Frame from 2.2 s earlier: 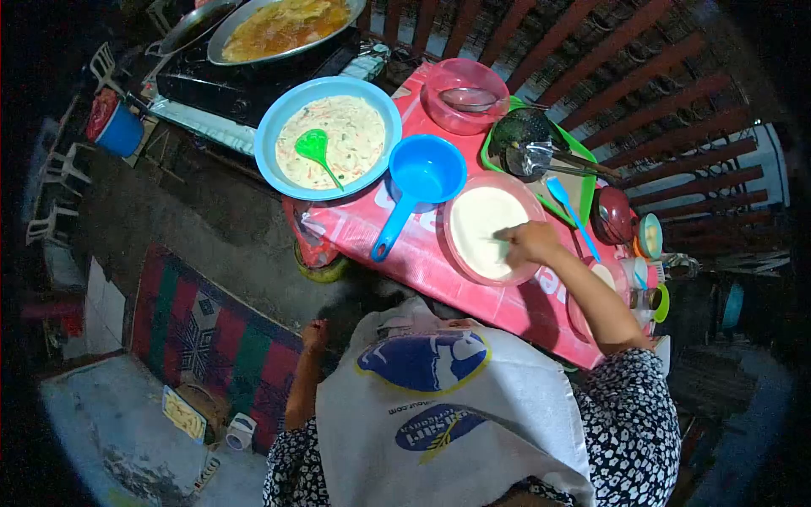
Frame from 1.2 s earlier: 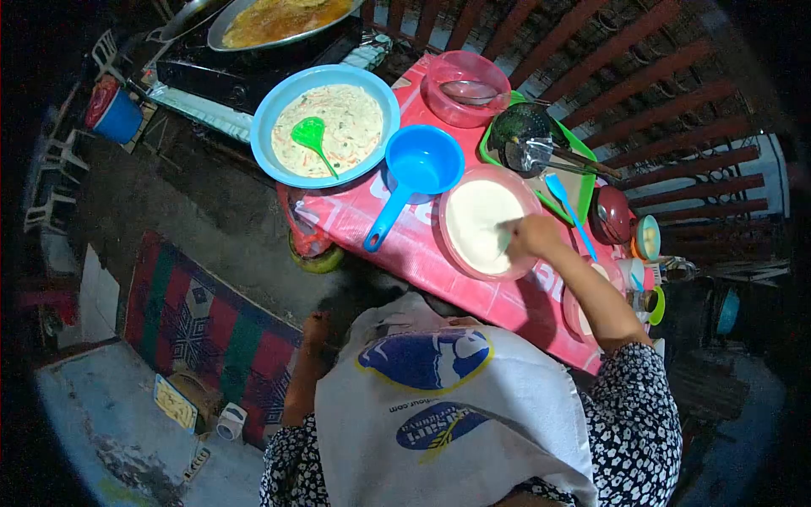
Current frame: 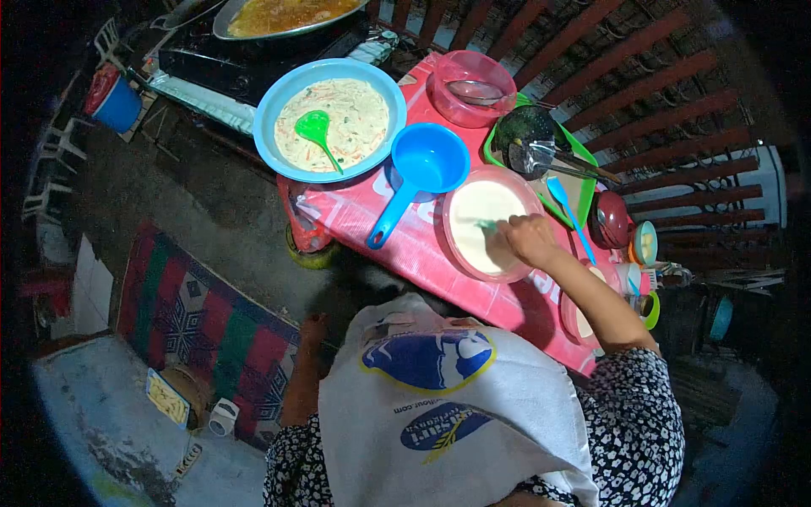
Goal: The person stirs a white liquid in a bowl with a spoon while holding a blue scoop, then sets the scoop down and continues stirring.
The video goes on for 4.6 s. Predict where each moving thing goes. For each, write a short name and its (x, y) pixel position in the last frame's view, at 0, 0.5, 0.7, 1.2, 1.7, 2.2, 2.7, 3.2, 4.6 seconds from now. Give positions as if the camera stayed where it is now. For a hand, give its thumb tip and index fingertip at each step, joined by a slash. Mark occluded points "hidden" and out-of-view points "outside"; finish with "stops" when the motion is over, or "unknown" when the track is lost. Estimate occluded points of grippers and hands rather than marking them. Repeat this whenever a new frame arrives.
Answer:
teal plastic ladle spoon: (488, 226) (518, 205) (524, 239) (527, 240) (485, 193) (492, 207) (525, 223) (488, 250) (494, 219)
left hand: (325, 315)/(319, 320) (329, 316)/(323, 320) (329, 314)/(321, 313) (323, 304)/(317, 306) (318, 309)/(314, 316) (333, 323)/(325, 327) (339, 331)/(336, 335) (325, 320)/(317, 323) (319, 311)/(317, 316)
right hand: (509, 233)/(506, 228) (539, 213)/(536, 207) (537, 256)/(535, 253) (544, 259)/(544, 252) (504, 207)/(501, 200) (520, 215)/(515, 208) (547, 237)/(545, 229) (498, 252)/(495, 258) (513, 238)/(508, 231)

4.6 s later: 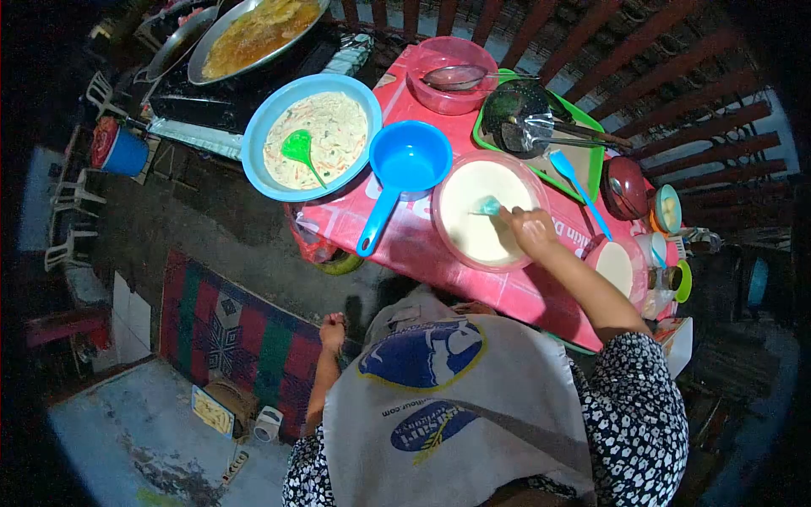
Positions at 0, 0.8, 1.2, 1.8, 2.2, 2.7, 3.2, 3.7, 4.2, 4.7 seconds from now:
blue plastic water scoop: (407, 166) (407, 166) (407, 166) (407, 166) (407, 166) (410, 166) (429, 166) (444, 169) (439, 162) (395, 183)
teal plastic ladle spoon: (489, 207) (503, 245) (487, 215) (483, 194) (523, 223) (497, 220) (517, 218) (505, 223) (511, 204) (499, 225)
left hand: (340, 315)/(338, 320) (339, 321)/(340, 326) (331, 316)/(334, 324) (344, 220)/(364, 233) (378, 194)/(393, 213) (414, 199)/(406, 211) (431, 208)/(413, 204) (448, 217)/(425, 211) (445, 208)/(424, 202) (408, 236)/(398, 240)
right hand: (511, 223)/(505, 217) (515, 255)/(514, 255) (502, 229)/(500, 233) (497, 211)/(500, 205) (531, 229)/(535, 226) (508, 224)/(507, 223) (527, 217)/(525, 219) (523, 220)/(518, 220) (522, 211)/(519, 211) (509, 229)/(508, 227)

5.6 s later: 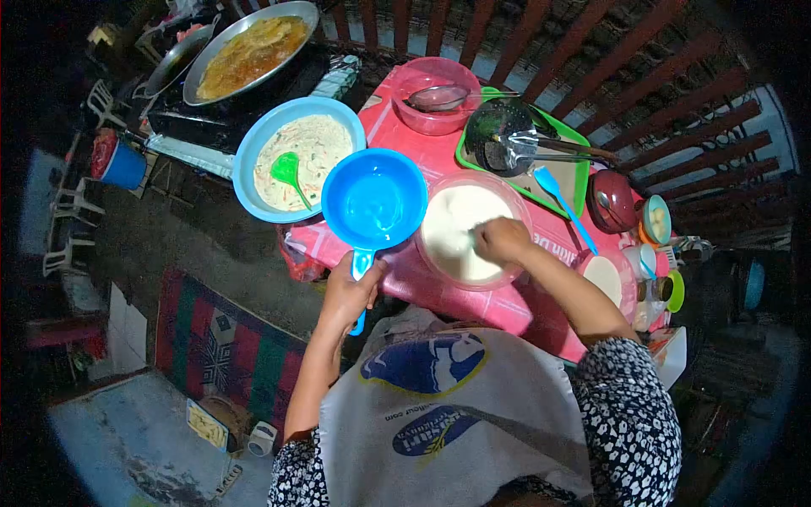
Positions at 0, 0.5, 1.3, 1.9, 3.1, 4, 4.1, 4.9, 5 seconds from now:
blue plastic water scoop: (373, 208) (371, 216) (371, 232) (362, 253) (368, 257) (355, 265) (356, 262) (419, 206) (423, 202)
teal plastic ladle spoon: (470, 234) (490, 211) (474, 246) (475, 236) (473, 224) (482, 236) (482, 231) (503, 231) (504, 229)
left hand: (383, 262)/(375, 264) (378, 271)/(374, 275) (387, 282)/(383, 284) (386, 301)/(381, 303) (395, 306)/(389, 310) (377, 315)/(373, 321) (374, 313)/(369, 321) (427, 260)/(406, 254) (430, 257)/(407, 253)
right hand: (482, 242)/(482, 238) (496, 226)/(501, 226) (490, 249)/(487, 242) (489, 242)/(487, 240) (487, 224)/(486, 221) (492, 237)/(495, 238) (492, 237)/(492, 237) (516, 249)/(522, 247) (518, 248)/(524, 245)

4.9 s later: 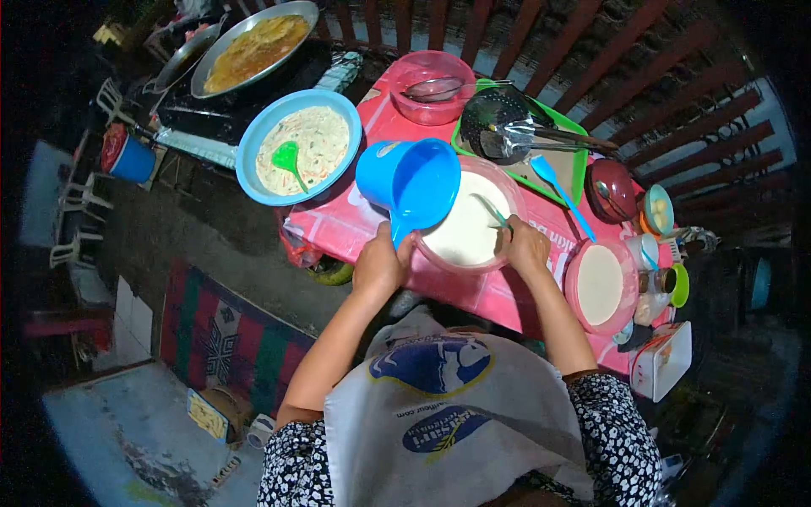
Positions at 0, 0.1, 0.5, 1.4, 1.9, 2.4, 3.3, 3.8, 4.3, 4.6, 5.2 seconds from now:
blue plastic water scoop: (408, 186) (412, 183) (416, 179) (347, 219) (330, 241) (331, 239) (333, 237) (333, 237) (346, 223) (368, 201) (378, 182)
teal plastic ladle spoon: (494, 213) (496, 212) (497, 211) (468, 224) (489, 200) (474, 225) (463, 225) (480, 191) (471, 220) (467, 223) (465, 211)
left hand: (413, 236)/(394, 231) (416, 234)/(396, 231) (421, 228)/(398, 227) (358, 266)/(358, 278) (348, 290)/(345, 296) (353, 292)/(347, 295) (355, 293)/(347, 291) (354, 291)/(346, 291) (352, 276)/(355, 272) (378, 247)/(372, 255) (378, 223)/(372, 227)
right hand: (508, 231)/(514, 229) (510, 230)/(516, 228) (510, 229)/(516, 226) (478, 221)/(479, 219) (490, 210)/(495, 210) (484, 228)/(490, 228) (475, 222)/(477, 219) (485, 200)/(491, 197) (483, 228)/(486, 224) (477, 224)/(479, 224) (472, 212)/(477, 210)

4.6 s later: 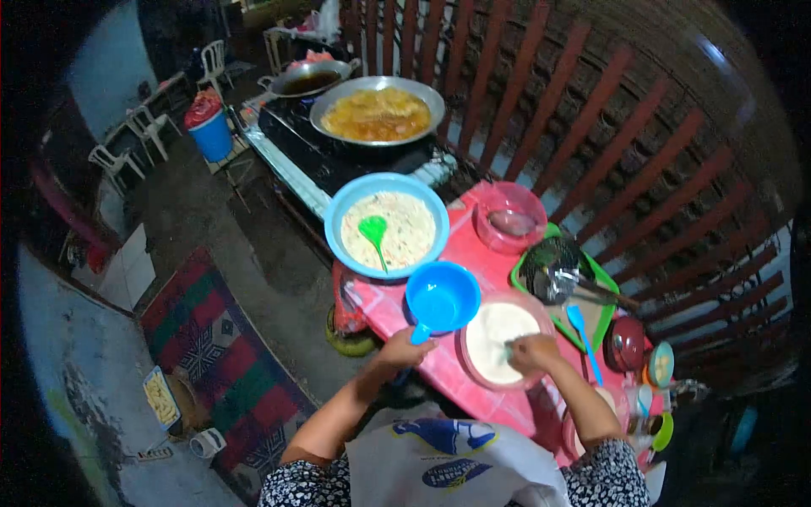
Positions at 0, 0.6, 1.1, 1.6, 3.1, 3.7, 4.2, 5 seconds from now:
teal plastic ladle spoon: (508, 347) (510, 336) (526, 340) (508, 349) (528, 345) (514, 355) (526, 326) (512, 343)
left hand: (437, 344)/(428, 349) (439, 324)/(430, 324) (339, 468)/(369, 449) unknown
right hand: (517, 350)/(517, 350) (516, 339)/(519, 339) (532, 339)/(537, 336) (514, 350)/(520, 348) (532, 348)/(535, 347) (524, 356)/(525, 354) (527, 334)/(531, 331) (518, 344)/(522, 342)

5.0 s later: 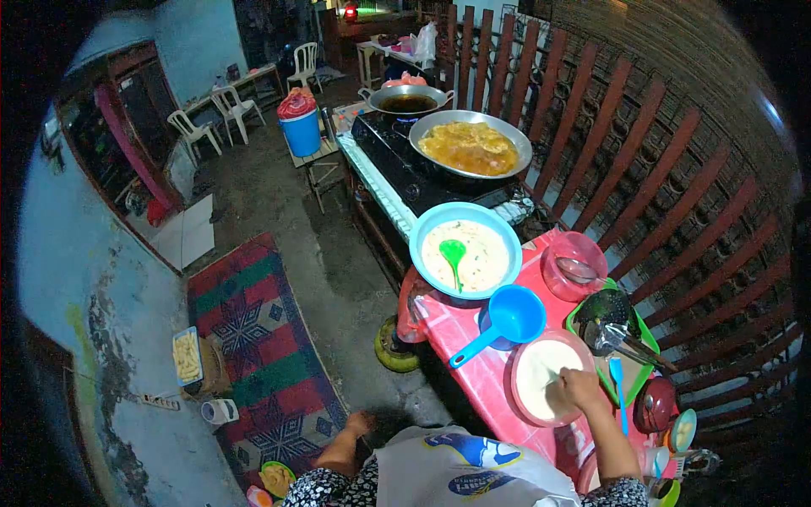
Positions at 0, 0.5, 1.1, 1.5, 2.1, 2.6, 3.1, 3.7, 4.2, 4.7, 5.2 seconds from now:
blue plastic water scoop: (511, 319) (511, 319) (511, 319) (511, 319) (511, 319) (511, 319) (511, 319) (512, 319) (516, 323) (530, 332) (536, 330)
teal plastic ladle spoon: (558, 379) (574, 363) (581, 371) (532, 379) (578, 378) (539, 395) (569, 375) (586, 360) (556, 382) (574, 381) (575, 385)
left hand: (378, 423)/(375, 417) (374, 423)/(375, 418) (374, 418)/(371, 421) (371, 427)/(367, 427) (367, 421)/(361, 423) (360, 418)/(358, 421) (398, 379)/(400, 389) (495, 324)/(494, 349) (506, 349)/(496, 356) (518, 368)/(508, 355) (521, 368)/(509, 357)
right hand: (563, 381)/(566, 380) (587, 375)/(589, 374) (584, 386)/(588, 386) (553, 382)/(547, 377) (591, 390)/(594, 388) (546, 403)/(540, 405) (570, 384)/(570, 384) (594, 390)/(598, 385) (561, 389)/(559, 391) (579, 399)/(582, 397) (578, 404)/(583, 402)

